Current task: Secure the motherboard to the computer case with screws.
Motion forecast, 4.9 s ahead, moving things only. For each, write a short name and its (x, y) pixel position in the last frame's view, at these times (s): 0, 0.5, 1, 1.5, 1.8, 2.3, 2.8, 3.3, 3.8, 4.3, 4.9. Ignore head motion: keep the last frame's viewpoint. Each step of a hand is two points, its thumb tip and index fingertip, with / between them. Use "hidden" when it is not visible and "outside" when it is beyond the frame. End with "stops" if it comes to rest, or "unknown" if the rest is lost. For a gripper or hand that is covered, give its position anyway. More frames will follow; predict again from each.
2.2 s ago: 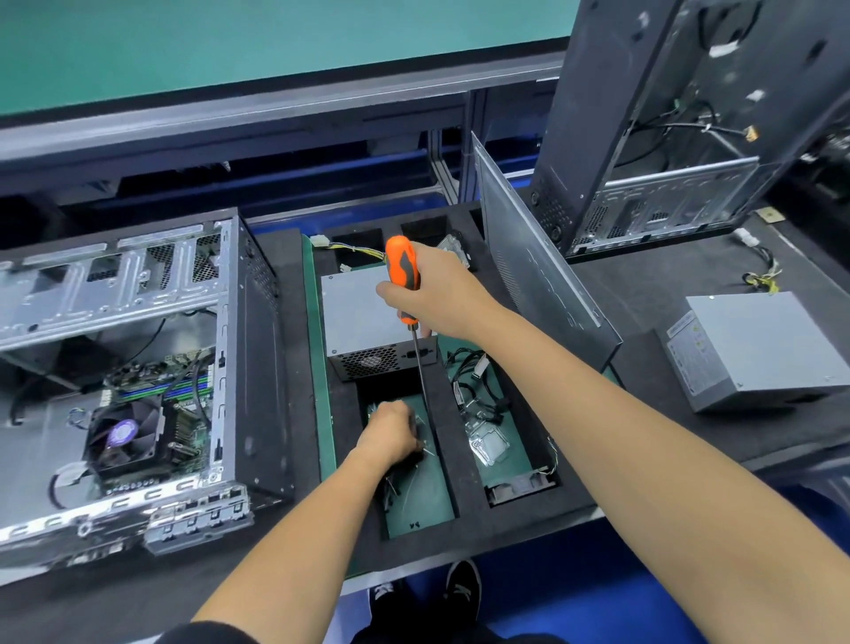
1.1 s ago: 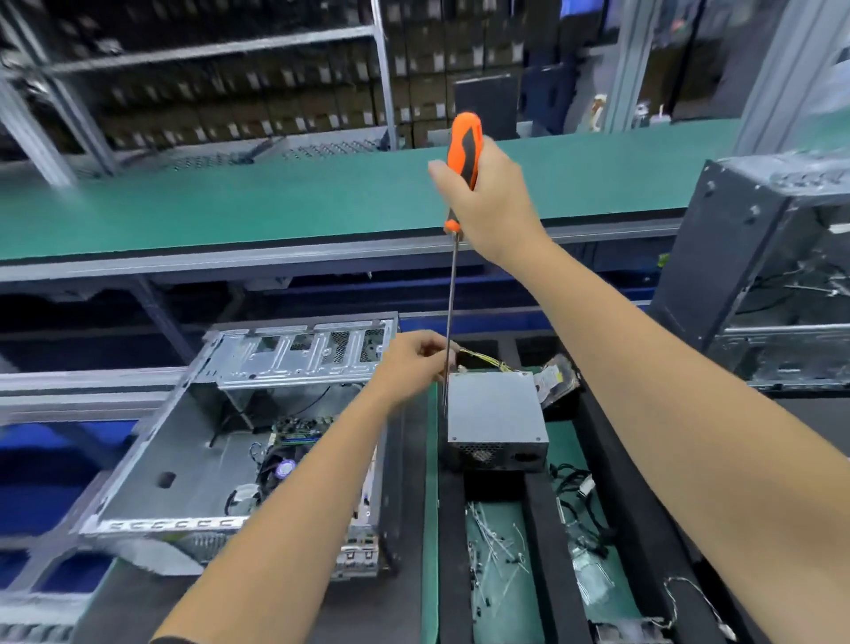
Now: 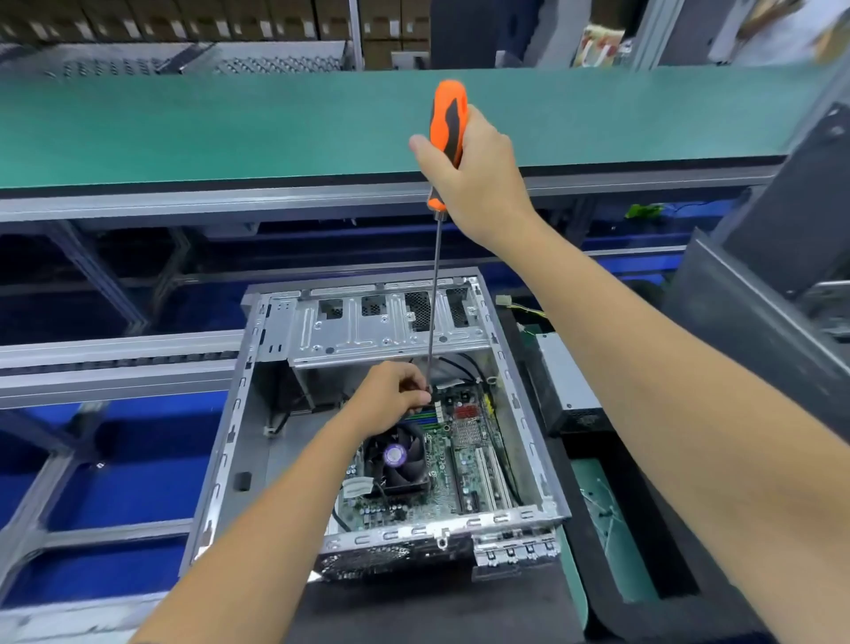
orange and black long screwdriver: (438, 206) (451, 209) (451, 219) (471, 232) (470, 239) (468, 244) (480, 259) (488, 284) (493, 290) (501, 293) (504, 293)
left hand: (426, 397)/(423, 397) (423, 392)/(426, 397) (439, 400)/(440, 388) (453, 407)/(455, 397) (452, 410)/(454, 398) (456, 414)/(463, 387) (468, 383)/(469, 386) (487, 385)/(482, 390) stops
right hand: (419, 128)/(449, 148) (437, 139)/(464, 160) (433, 155)/(466, 171) (455, 169)/(484, 184) (453, 179)/(484, 195) (448, 187)/(481, 202) (455, 204)/(484, 217) (463, 238)/(494, 244) (470, 245)/(499, 252) (475, 252)/(509, 253) (490, 235)/(499, 258)

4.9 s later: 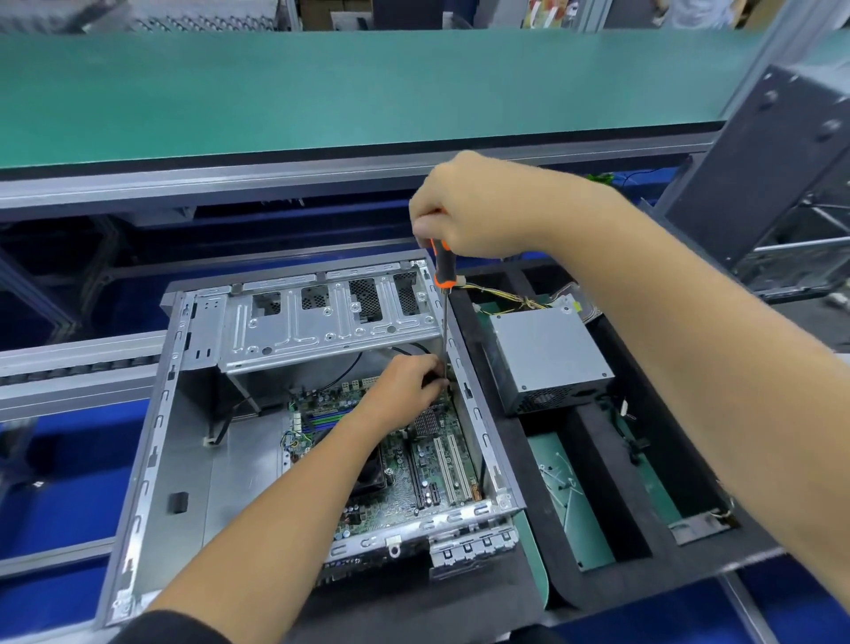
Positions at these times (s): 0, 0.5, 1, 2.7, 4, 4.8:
orange and black long screwdriver: (445, 281) (448, 293) (451, 291) (445, 296) (456, 294) (456, 301)
left hand: (445, 377)/(440, 380) (443, 411)/(434, 401) stops
right hand: (425, 217)/(437, 243) (408, 236)/(453, 237) (421, 219)/(447, 223) (412, 242)/(446, 241) (422, 225)/(455, 231) (434, 230)/(458, 245)

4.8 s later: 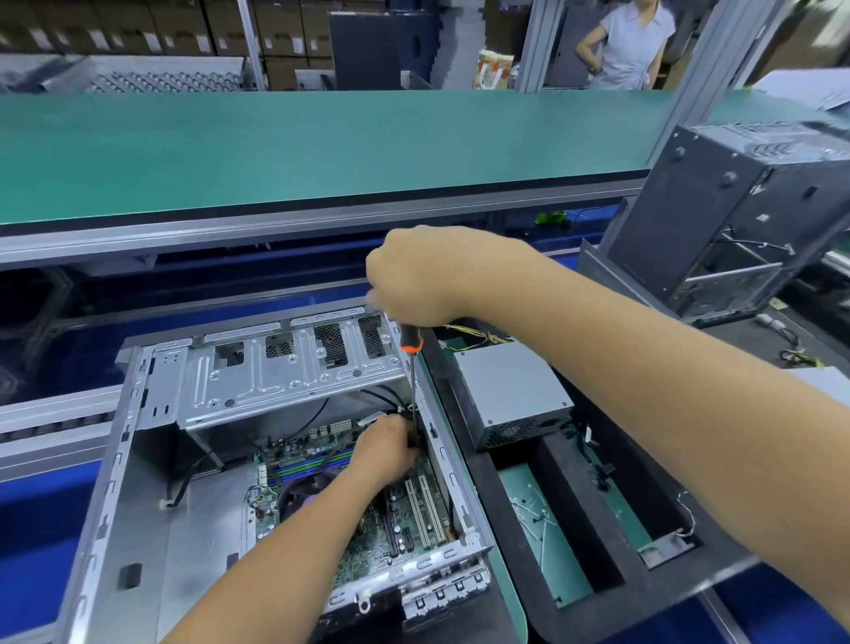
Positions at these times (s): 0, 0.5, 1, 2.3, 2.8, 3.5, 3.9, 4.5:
right hand: (388, 282)/(411, 295) (385, 279)/(409, 288) (376, 293)/(396, 288) (381, 294)/(401, 296) (385, 304)/(392, 305) (372, 299)/(410, 288) (380, 288)/(404, 292) (379, 314)/(409, 303)

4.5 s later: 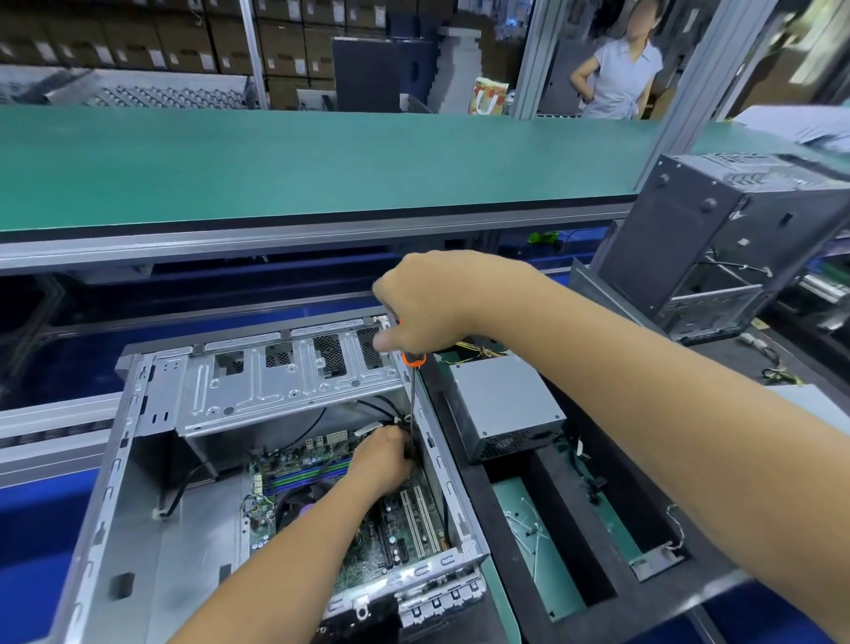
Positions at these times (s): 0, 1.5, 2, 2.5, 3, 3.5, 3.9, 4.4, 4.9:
orange and black long screwdriver: (414, 360) (406, 358) (402, 356) (403, 361) (410, 359) (406, 360) (402, 357) (382, 273) (460, 219)
left hand: (403, 459)/(401, 457) (401, 460)/(402, 455) (401, 458)/(400, 451) (401, 458)/(402, 456) (402, 461)/(397, 463) (410, 471)/(404, 464) (411, 477)/(407, 463) (407, 420)/(392, 431) (472, 384)/(473, 413)
right hand: (382, 324)/(411, 314) (403, 322)/(393, 320) (400, 321)/(399, 317) (381, 316)/(403, 313) (385, 310)/(415, 313) (380, 319)/(403, 313) (383, 322)/(403, 303) (344, 211)/(389, 216) (420, 132)/(460, 153)

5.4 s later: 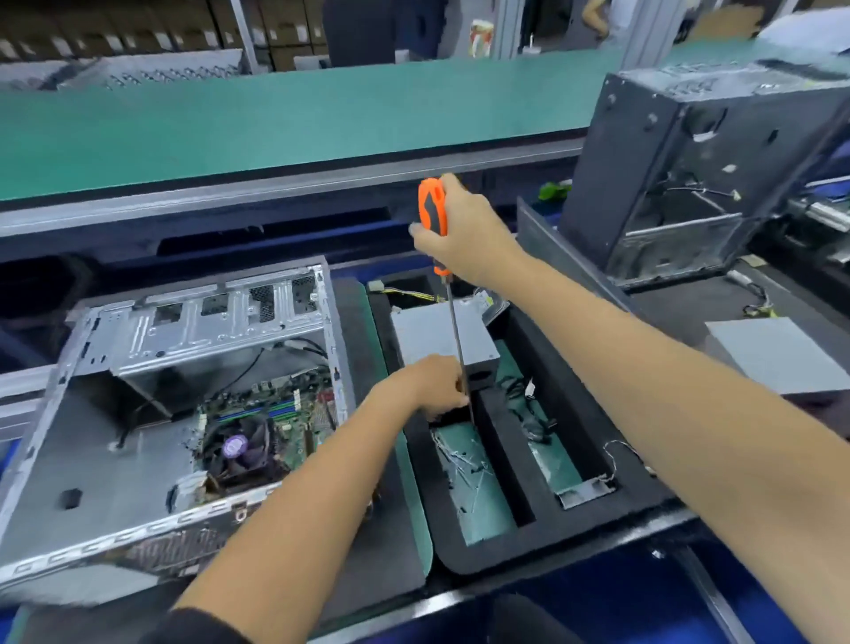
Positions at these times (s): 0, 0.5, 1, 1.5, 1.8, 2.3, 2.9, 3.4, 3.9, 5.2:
orange and black long screwdriver: (442, 270) (468, 343) (472, 356) (480, 342) (483, 296) (447, 136) (96, 127) (81, 215) (59, 232) (31, 255)
left hand: (460, 394)/(444, 397) (453, 443)/(459, 442) (454, 439)/(462, 441) (472, 435)/(474, 435) (490, 423)/(501, 429) (457, 297)/(468, 297) (217, 370)/(217, 370) (196, 420)/(194, 418) (197, 432)/(183, 430) (173, 448)/(171, 447)
right hand: (410, 221)/(434, 211) (442, 309)/(462, 297) (446, 325)/(462, 317) (451, 308)/(469, 302) (450, 252)/(479, 252) (404, 39)/(442, 48) outside/(47, 15) (16, 132)/(52, 139) outside/(21, 156) outside/(1, 188)

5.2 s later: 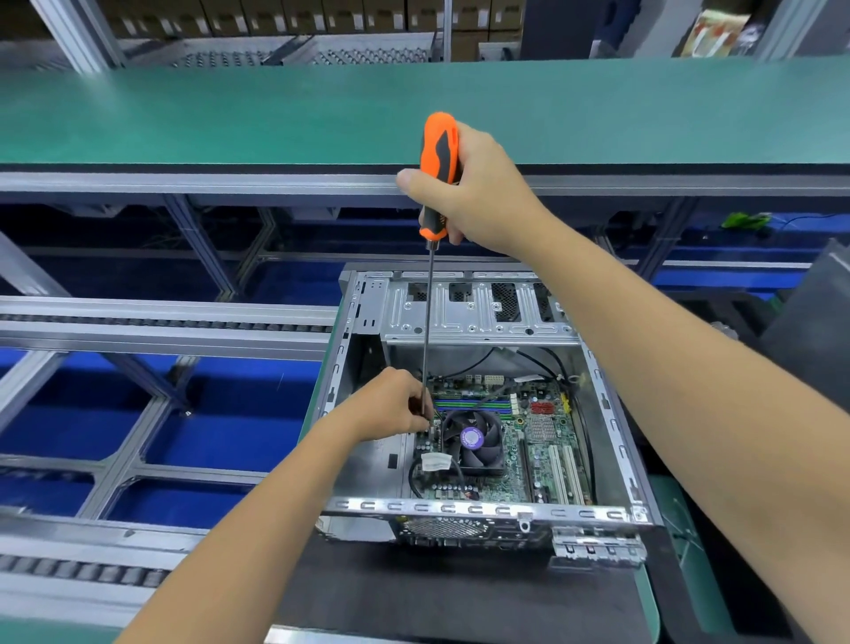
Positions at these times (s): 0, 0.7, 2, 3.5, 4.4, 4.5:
orange and black long screwdriver: (433, 235) (431, 256) (395, 312) (387, 369) (391, 382) (389, 384)
left hand: (425, 423)/(427, 423) (424, 442)/(429, 439) (414, 476)/(413, 467) (410, 484)/(421, 483) (409, 499)/(402, 498) (412, 499)/(404, 501)
right hand: (403, 168)/(437, 171) (402, 192)/(435, 195) (353, 259)/(389, 254) (343, 340)/(376, 325) (353, 374)/(388, 354) (354, 366)/(393, 359)

